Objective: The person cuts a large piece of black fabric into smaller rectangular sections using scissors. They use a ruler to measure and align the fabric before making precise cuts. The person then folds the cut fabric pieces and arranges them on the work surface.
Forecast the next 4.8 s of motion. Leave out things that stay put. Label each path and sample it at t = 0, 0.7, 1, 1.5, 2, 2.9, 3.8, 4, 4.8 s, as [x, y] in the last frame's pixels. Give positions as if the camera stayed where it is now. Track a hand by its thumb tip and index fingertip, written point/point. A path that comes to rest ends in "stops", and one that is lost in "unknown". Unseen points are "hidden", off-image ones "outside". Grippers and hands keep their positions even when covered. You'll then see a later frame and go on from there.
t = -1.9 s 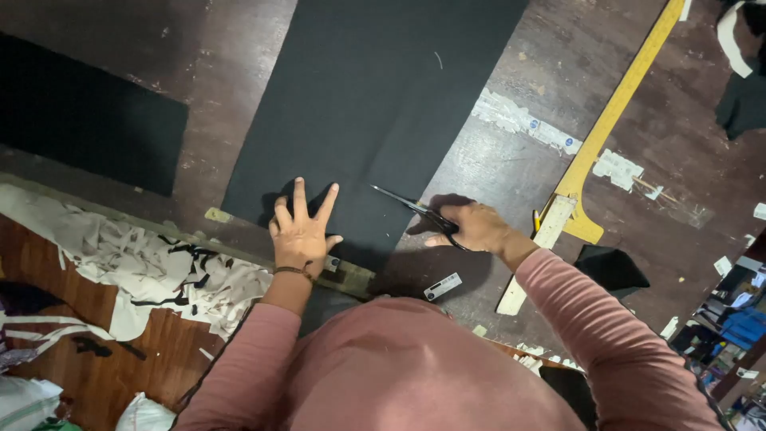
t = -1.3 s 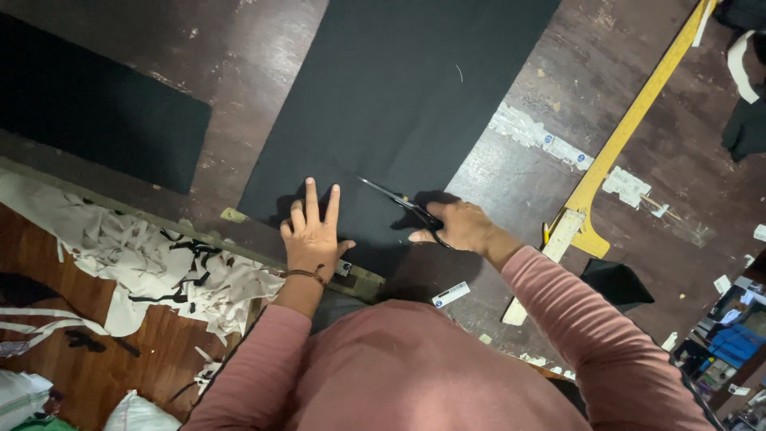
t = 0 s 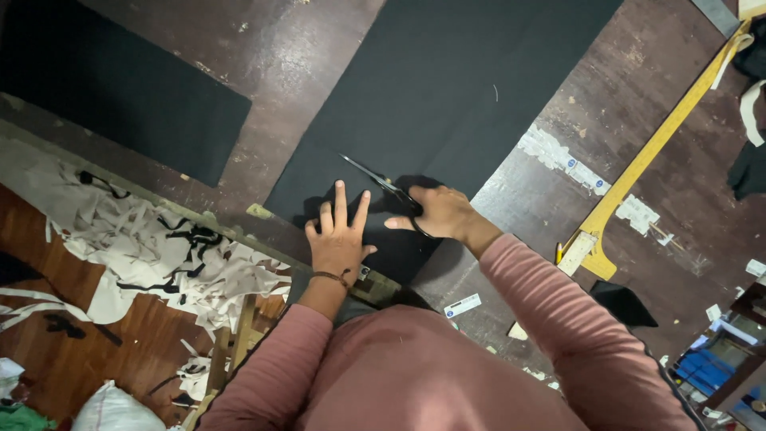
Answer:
black-handled tailor scissors: [393, 189] [362, 169] [357, 166] [524, 236] stops
rectangular black fabric strip: [361, 213] [361, 213] [361, 213] [353, 214] [351, 213] [398, 142] stops
left hand: [369, 248]/[367, 193] [368, 248]/[363, 193] [368, 250]/[362, 199] [289, 181]/[273, 156] [293, 181]/[282, 173] [330, 89]/[328, 60] stops
right hand: [389, 222]/[417, 213] [375, 204]/[385, 194] [372, 201]/[383, 194] [493, 254]/[515, 263] [408, 256]/[419, 263] [467, 183]/[473, 187] [475, 189]/[473, 194] [475, 192]/[476, 193] [469, 198]/[475, 197]

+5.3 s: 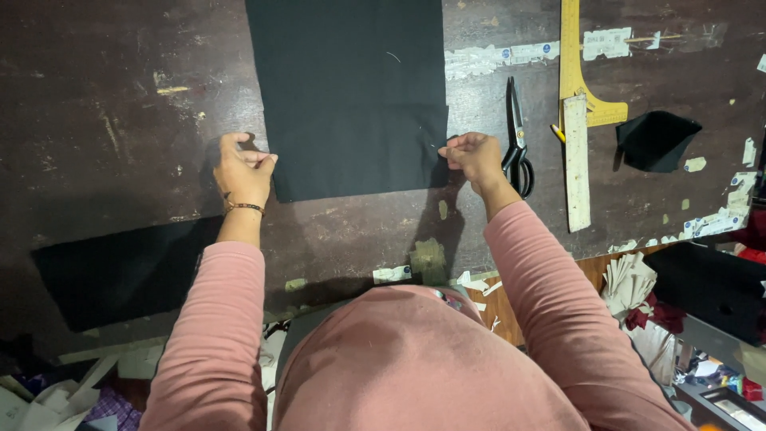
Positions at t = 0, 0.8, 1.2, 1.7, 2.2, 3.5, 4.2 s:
black-handled tailor scissors: [517, 141] [517, 141] [517, 144] [507, 208] [483, 214] [465, 210] [445, 206]
large black fabric sheet: [347, 69] [347, 69] [348, 43] [380, 107] [371, 111] stops
rectangular black fabric strip: [359, 152] [356, 157] [361, 159] [358, 233] stops
left hand: [271, 159]/[248, 140] [272, 161]/[254, 140] [401, 146]/[387, 107] [398, 239]/[383, 203] [404, 246]/[354, 216] [404, 245]/[369, 213] [404, 244]/[370, 213]
right hand: [443, 152]/[449, 147] [450, 152]/[458, 147] [505, 186]/[529, 176] [520, 239]/[520, 225] [510, 245]/[511, 223] [486, 240]/[495, 223] [461, 234]/[471, 217]

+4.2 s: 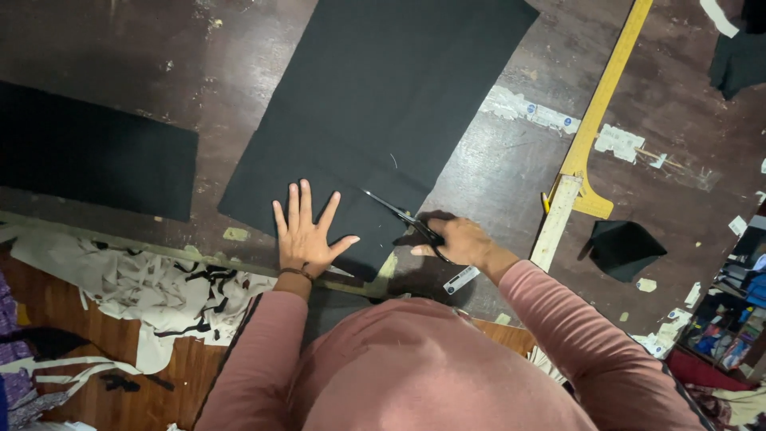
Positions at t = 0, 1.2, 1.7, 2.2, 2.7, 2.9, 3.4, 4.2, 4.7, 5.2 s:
black-handled tailor scissors: [412, 220] [360, 192] [347, 182] [320, 170] [303, 158] [322, 167] [480, 224] stops
rectangular black fabric strip: [317, 213] [317, 213] [317, 213] [317, 213] [317, 213] [313, 208] [293, 200] [302, 205] [313, 206] [349, 137]
left hand: [356, 238]/[337, 193] [356, 237]/[336, 193] [355, 237]/[335, 193] [352, 235]/[331, 192] [351, 236]/[329, 196] [319, 221]/[306, 187] [232, 181]/[216, 162] [232, 177]/[225, 159] [224, 148]/[218, 148] [274, 81]/[269, 75]
right hand: [414, 251]/[431, 241] [359, 226]/[387, 215] [356, 213]/[373, 205] [339, 205]/[345, 192] [328, 191]/[329, 184] [327, 201]/[353, 189] [442, 242]/[465, 250] [369, 245]/[385, 251] [387, 249]/[394, 249] [419, 179]/[425, 182]

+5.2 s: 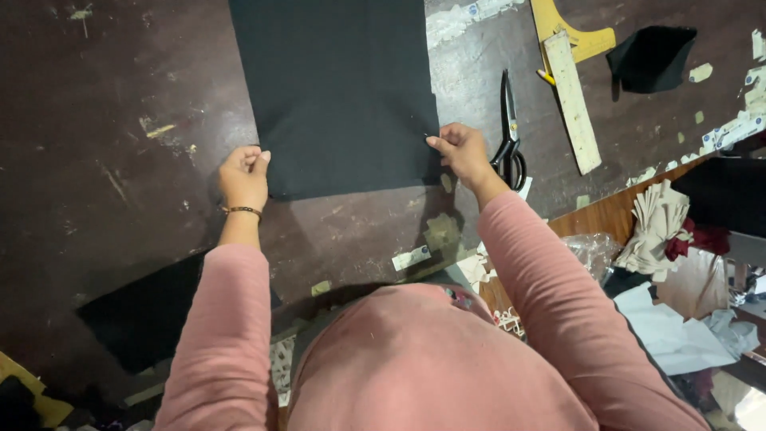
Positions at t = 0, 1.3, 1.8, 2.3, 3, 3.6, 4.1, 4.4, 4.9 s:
black-handled tailor scissors: [510, 134] [510, 134] [510, 134] [510, 134] [513, 131] [512, 171] [474, 215] [470, 210] [476, 208]
large black fabric sheet: [335, 66] [335, 66] [335, 66] [335, 66] [335, 66] [359, 129] stops
rectangular black fabric strip: [349, 150] [353, 154] [351, 154] [352, 154] [355, 154] [342, 212] [344, 217] stops
left hand: [267, 154]/[260, 152] [270, 169]/[264, 164] [268, 169]/[265, 164] [268, 169]/[264, 163] [387, 140]/[363, 106] [418, 218]/[374, 188] [419, 214]/[388, 184] stops
right hand: [429, 139]/[435, 138] [437, 149]/[440, 147] [435, 149]/[439, 148] [432, 150]/[438, 150] [501, 161]/[521, 160] [523, 204]/[524, 189] [502, 244]/[500, 223] [499, 241]/[498, 219] [503, 234]/[507, 220]

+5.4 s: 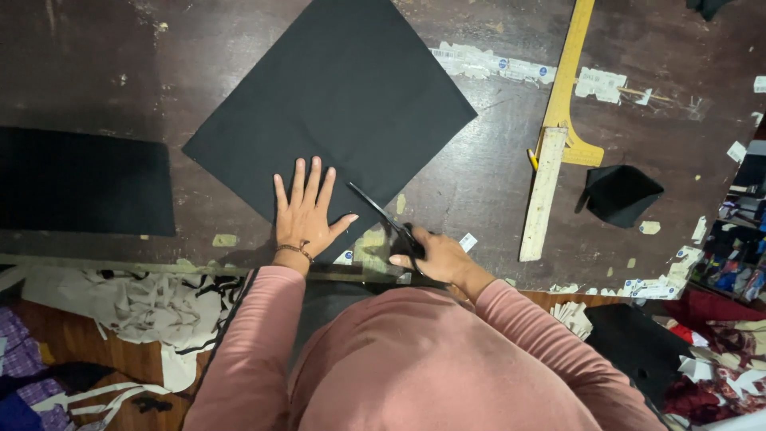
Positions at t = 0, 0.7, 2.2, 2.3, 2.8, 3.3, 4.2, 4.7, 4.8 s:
black-handled tailor scissors: [394, 224] [384, 212] [350, 181] [341, 173] [331, 161] [323, 148] [390, 167] [466, 202] [464, 207]
rectangular black fabric strip: [281, 183] [281, 183] [281, 183] [281, 183] [281, 183] [281, 183] [281, 174] [292, 191] [293, 193]
left hand: [355, 216]/[336, 169] [355, 215]/[330, 166] [297, 142]/[270, 107] [296, 143]/[270, 107] [296, 141]/[269, 106] [296, 142]/[270, 106] [271, 135]/[253, 100] [234, 154]/[203, 130] [224, 155]/[202, 141]
right hand: [391, 261]/[411, 250] [379, 245]/[402, 237] [337, 211]/[369, 210] [326, 204]/[361, 201] [319, 184]/[351, 187] [329, 177]/[338, 167] [362, 181]/[392, 186] [433, 228]/[448, 227] [382, 224]/[401, 231]

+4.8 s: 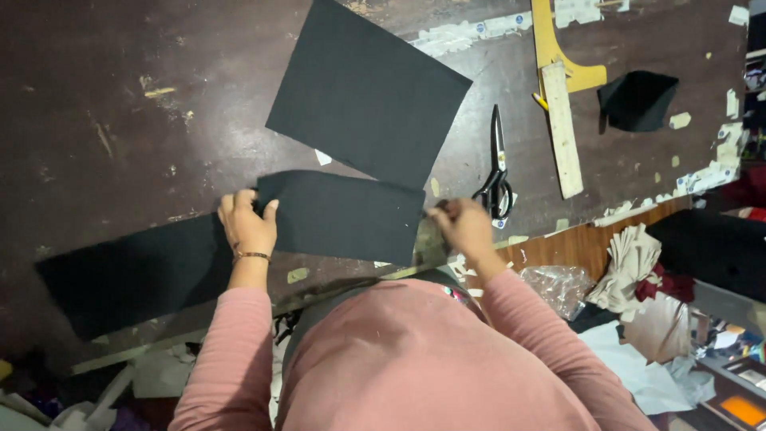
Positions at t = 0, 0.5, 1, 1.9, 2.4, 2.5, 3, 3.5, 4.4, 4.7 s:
rectangular black fabric strip: [341, 217] [286, 232] [176, 264] [173, 269] [172, 268] [170, 270] [169, 269] [111, 303] [378, 109] [370, 116]
left hand: [275, 205]/[254, 200] [200, 239]/[173, 227] [103, 284]/[82, 289] [92, 293]/[88, 287] [102, 290]/[84, 286] [103, 290]/[67, 286] [119, 297]/[98, 292] [215, 312]/[208, 270] [297, 87]/[275, 40] [290, 106]/[275, 76]
right hand: [430, 213]/[449, 212] [364, 234]/[379, 226] [258, 245]/[266, 235] [274, 250]/[270, 245] [273, 247]/[271, 241] [273, 248]/[271, 242] [281, 251]/[279, 240] [275, 289]/[252, 200] [437, 135]/[444, 133] [435, 151]/[447, 152]

